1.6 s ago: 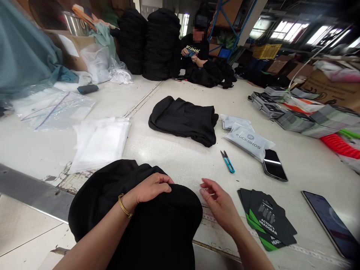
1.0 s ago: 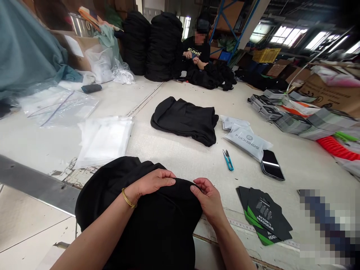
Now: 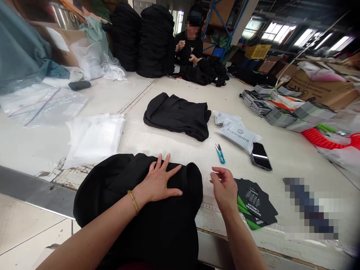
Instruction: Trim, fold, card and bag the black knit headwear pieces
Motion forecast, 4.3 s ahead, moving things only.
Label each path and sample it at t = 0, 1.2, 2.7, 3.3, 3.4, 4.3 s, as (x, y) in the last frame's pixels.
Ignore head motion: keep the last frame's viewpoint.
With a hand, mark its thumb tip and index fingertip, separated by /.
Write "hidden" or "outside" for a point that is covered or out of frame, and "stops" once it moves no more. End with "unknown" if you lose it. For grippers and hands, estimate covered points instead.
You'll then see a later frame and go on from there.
black knit balaclava: (143, 210) (160, 193) (200, 82) (177, 114) stops
left hand: (182, 193)/(182, 166) (191, 179)/(189, 161) (161, 30)/(158, 41) (157, 112)/(157, 115) (167, 110)/(165, 113) (183, 133)/(185, 126)

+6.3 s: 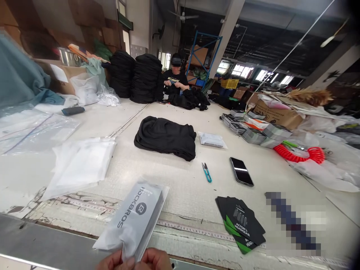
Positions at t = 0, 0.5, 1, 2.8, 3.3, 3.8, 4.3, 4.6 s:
frosted Rockbros bag: hidden (133, 222) (139, 230) (87, 167) (90, 172) stops
black knit balaclava: hidden hidden hidden (191, 202) (174, 243) (177, 220) (173, 218) (156, 211)
black and green headgear card: hidden hidden hidden (174, 212) (173, 211) (241, 226) (241, 221) (241, 221)

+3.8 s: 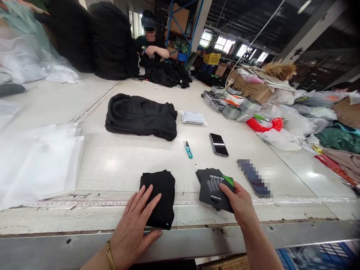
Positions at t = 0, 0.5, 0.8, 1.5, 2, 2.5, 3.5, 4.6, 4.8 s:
black knit balaclava: (159, 198) (155, 197) (136, 195) (136, 195) (136, 183) (123, 205) (121, 204) stops
left hand: (156, 224)/(161, 195) (135, 202)/(138, 185) (121, 223)/(131, 219) (76, 216)/(69, 246) (91, 179)/(103, 168) (79, 225)/(87, 219) (114, 168)/(118, 165) (117, 173)/(119, 167) (117, 173)/(120, 167)
right hand: (219, 183)/(218, 180) (192, 193)/(194, 185) (169, 197)/(173, 186) (181, 180)/(185, 171) (177, 165)/(174, 160) (167, 211)/(164, 204) (129, 171)/(128, 175) (128, 168)/(131, 162) (124, 173)/(121, 169)

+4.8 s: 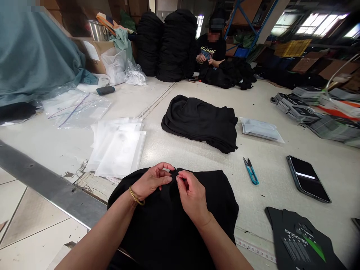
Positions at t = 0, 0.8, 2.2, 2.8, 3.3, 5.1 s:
black knit balaclava: (173, 214) (174, 215) hidden (176, 190) (187, 193) (195, 158)
left hand: (174, 178)/(174, 170) (130, 171)/(127, 160) unknown
right hand: (179, 179)/(176, 174) (193, 169)/(193, 168) (228, 86)/(242, 68) (203, 201)/(203, 176) (266, 237)/(253, 225) (316, 237)/(297, 222)

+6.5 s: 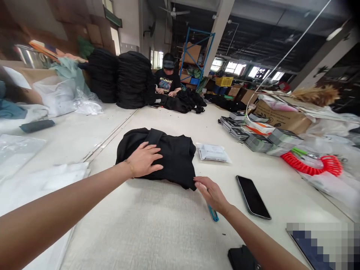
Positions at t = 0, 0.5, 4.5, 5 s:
left hand: (160, 166)/(159, 158) (171, 145)/(165, 138) unknown
right hand: (197, 185)/(193, 179) (216, 159)/(210, 148) unknown

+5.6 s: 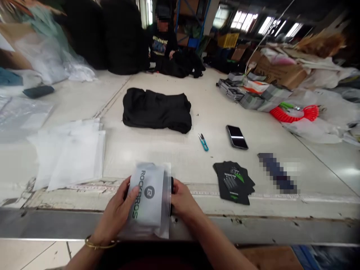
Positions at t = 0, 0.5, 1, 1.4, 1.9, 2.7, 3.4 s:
frosted Rockbros bag: (149, 200) (147, 195) (149, 194) (149, 194) (143, 208) (80, 156) (74, 150)
black and green headgear card: (172, 187) (228, 187) (223, 179) stops
black knit balaclava: hidden hidden hidden (168, 189) (165, 203) (171, 194) (167, 192)
left hand: (139, 184)/(137, 174) (139, 185)/(128, 168) (138, 183)/(126, 169) (137, 181)/(134, 170) (129, 191)/(128, 174) (92, 141)/(79, 131) (81, 133)/(58, 125)
right hand: (159, 193)/(159, 181) (229, 185)/(230, 177) (232, 176)/(234, 166) (189, 188)/(188, 183) (148, 209)/(148, 188) (174, 179)/(176, 174) (173, 181)/(174, 175)

